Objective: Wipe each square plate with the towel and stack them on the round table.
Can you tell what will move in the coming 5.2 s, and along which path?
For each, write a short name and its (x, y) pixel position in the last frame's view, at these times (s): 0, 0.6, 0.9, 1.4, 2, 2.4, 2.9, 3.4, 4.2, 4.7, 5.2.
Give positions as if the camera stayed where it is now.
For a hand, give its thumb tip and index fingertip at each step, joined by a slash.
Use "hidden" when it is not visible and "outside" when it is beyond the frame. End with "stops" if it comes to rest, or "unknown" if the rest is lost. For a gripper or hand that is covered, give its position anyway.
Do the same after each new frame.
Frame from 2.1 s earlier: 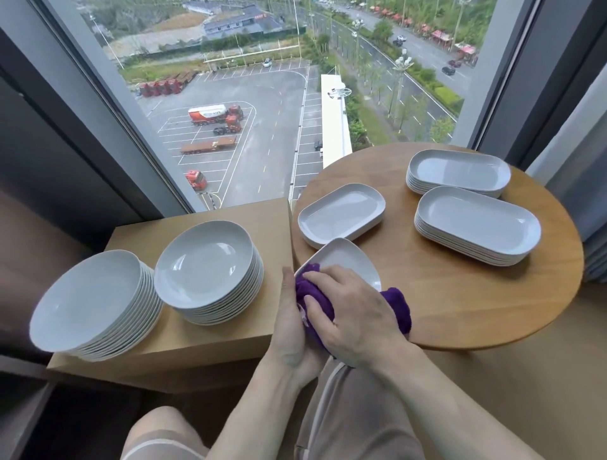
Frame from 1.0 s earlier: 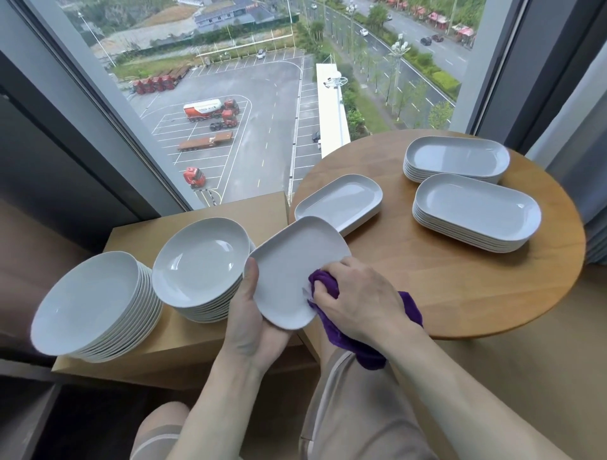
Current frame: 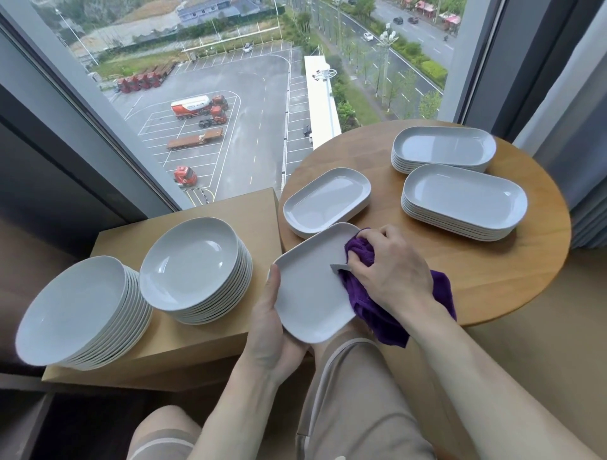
purple towel: (384, 296) (411, 277) (426, 269) (430, 264) (420, 266) (410, 265) (395, 276) (319, 302) (381, 282) (324, 317) (380, 285)
white oblong plate: (322, 282) (374, 259) (392, 250) (403, 260) stops
white oblong plate: (327, 199) (327, 199) (327, 199) (329, 198) (333, 202) (338, 230) (335, 265) (322, 241) (317, 259) (340, 235) (355, 264)
left hand: (278, 266)/(313, 262) (322, 245)/(338, 255) (338, 256)/(333, 267) (310, 224)/(311, 239) (308, 226)/(314, 234) (311, 256)/(320, 226) (330, 316)/(343, 253) (269, 230)/(317, 246) (260, 245)/(312, 234) (279, 225)/(327, 234) (315, 246)/(346, 242)
right hand: (352, 249)/(358, 240) (397, 227)/(400, 219) (425, 217)/(426, 212) (428, 213)/(429, 212) (416, 216)/(415, 212) (402, 216)/(400, 213) (365, 230)/(370, 224) (290, 285)/(282, 271) (365, 233)/(366, 232) (301, 268)/(298, 267) (373, 225)/(374, 223)

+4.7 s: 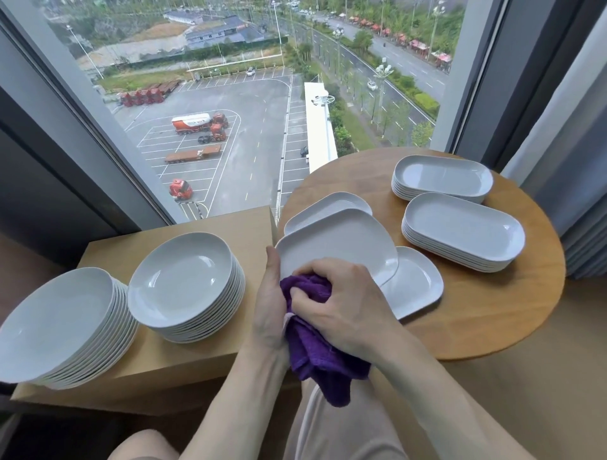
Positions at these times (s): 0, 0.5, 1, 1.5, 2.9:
purple towel: (318, 340) (375, 308) (414, 298) (452, 308) (440, 301)
white oblong plate: (337, 256) (349, 286) (341, 264) (373, 277) (387, 287)
white oblong plate: (327, 209) (327, 209) (327, 209) (327, 209) (332, 221)
left hand: (276, 244)/(323, 255) (311, 266)/(341, 263) (289, 243)/(319, 239) (333, 253)/(337, 264) (309, 248)/(311, 233)
right hand: (297, 287)/(293, 286) (369, 247)/(369, 245) (416, 242)/(420, 256) (435, 251)/(437, 258) (431, 245)/(432, 252)

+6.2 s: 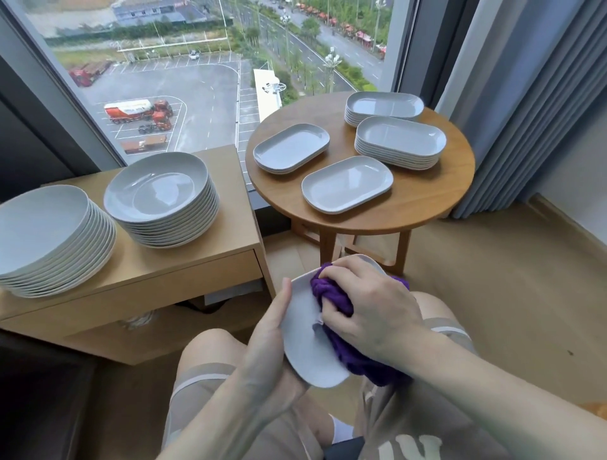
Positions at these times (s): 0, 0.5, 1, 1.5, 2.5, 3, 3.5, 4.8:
purple towel: (353, 327) (334, 351) (340, 351) (386, 303) (417, 244) (413, 241) (411, 239) (389, 249)
white oblong plate: (324, 321) (298, 285) (351, 292) (303, 282) (351, 178) stops
white oblong plate: (291, 147) (291, 147) (291, 147) (291, 147) (291, 147) (291, 147) (294, 144) (308, 241)
left hand: (293, 277)/(332, 284) (246, 260)/(300, 263) (295, 275)/(341, 285) (242, 255)/(289, 252) (309, 152)/(311, 165) (306, 174)/(297, 172) (283, 163)/(292, 172) (285, 279)/(302, 235)
right hand: (324, 298)/(323, 281) (308, 318)/(307, 311) (306, 317)/(301, 292) (358, 253)/(368, 249) (423, 197)/(422, 194) (418, 195)/(418, 193) (413, 198)/(415, 193) (399, 200)/(395, 195)

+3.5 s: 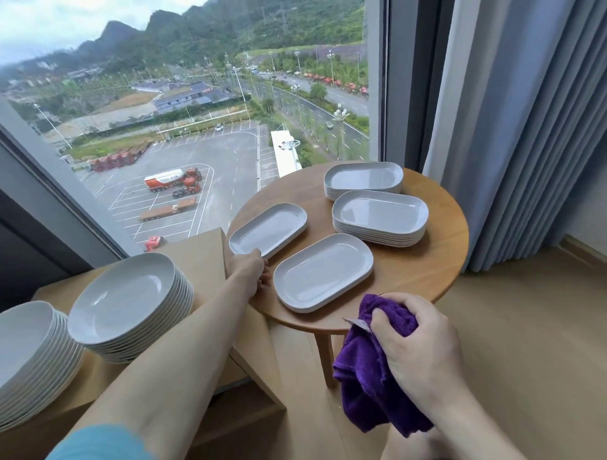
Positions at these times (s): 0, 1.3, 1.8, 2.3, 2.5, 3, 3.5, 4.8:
purple towel: (375, 370) (344, 391) (306, 448) outside outside outside outside outside
white oblong plate: (268, 230) (262, 365) (254, 454) (288, 430) (276, 438) (273, 458) (243, 428) (243, 430)
left hand: (255, 254)/(264, 263) (224, 432)/(252, 361) outside/(272, 418) (220, 414)/(275, 448) (212, 415)/outside (215, 421)/(271, 413) (176, 404)/(233, 390) (208, 435)/(229, 401)
right hand: (375, 311)/(374, 308) (349, 326)/(345, 318) (270, 426)/(283, 365) outside outside (265, 422)/(267, 406) outside/(264, 455) (270, 433)/(278, 412)

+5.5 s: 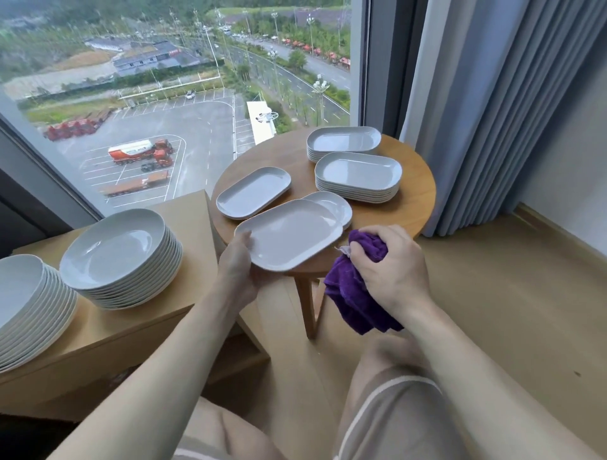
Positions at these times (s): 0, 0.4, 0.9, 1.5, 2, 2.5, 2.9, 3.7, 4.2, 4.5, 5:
purple towel: (358, 285) (363, 285) (355, 289) (350, 290) (349, 294) (330, 304) (295, 336) (250, 388) (270, 388) (291, 359) (267, 391)
white oblong plate: (288, 235) (306, 217) (307, 223) stops
white oblong plate: (253, 192) (253, 192) (253, 192) (255, 192) (249, 188) (254, 297) (252, 345) (268, 333) (290, 340) (253, 356) (236, 333)
left hand: (252, 232)/(265, 229) (265, 202)/(264, 209) (251, 214)/(253, 222) (235, 217)/(241, 221) (227, 200)/(225, 198) (227, 340)/(247, 290) (235, 398)/(253, 311) (208, 317)/(264, 335) (228, 325)/(273, 333) (210, 320)/(254, 318) (185, 312)/(237, 308)
right hand: (355, 242)/(355, 237) (363, 237)/(362, 233) (353, 243)/(352, 239) (346, 250)/(345, 243) (343, 250)/(342, 245) (322, 256)/(321, 249) (269, 329)/(286, 271) (236, 402)/(205, 353) (238, 375)/(230, 333) (273, 326)/(277, 300) (247, 372)/(258, 354)

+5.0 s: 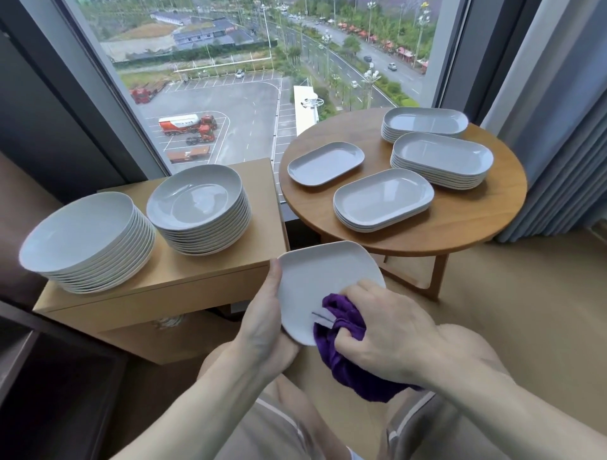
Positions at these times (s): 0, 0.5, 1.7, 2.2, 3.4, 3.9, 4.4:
purple towel: (351, 349) (349, 344) (351, 336) (386, 316) (443, 248) (434, 249) (427, 245)
white oblong plate: (327, 287) (379, 305) (356, 309) (334, 295) (388, 183) (398, 186) (398, 186)
left hand: (274, 260)/(317, 267) (320, 274)/(361, 290) (314, 284)/(354, 291) (282, 265)/(322, 266) (333, 168)/(330, 180) (320, 180)/(306, 190) (305, 184)/(303, 189)
right hand: (335, 326)/(341, 313) (329, 325)/(320, 288) (340, 317)/(332, 282) (376, 280)/(377, 266) (446, 229)/(457, 202) (437, 230)/(448, 201) (422, 236)/(428, 204)

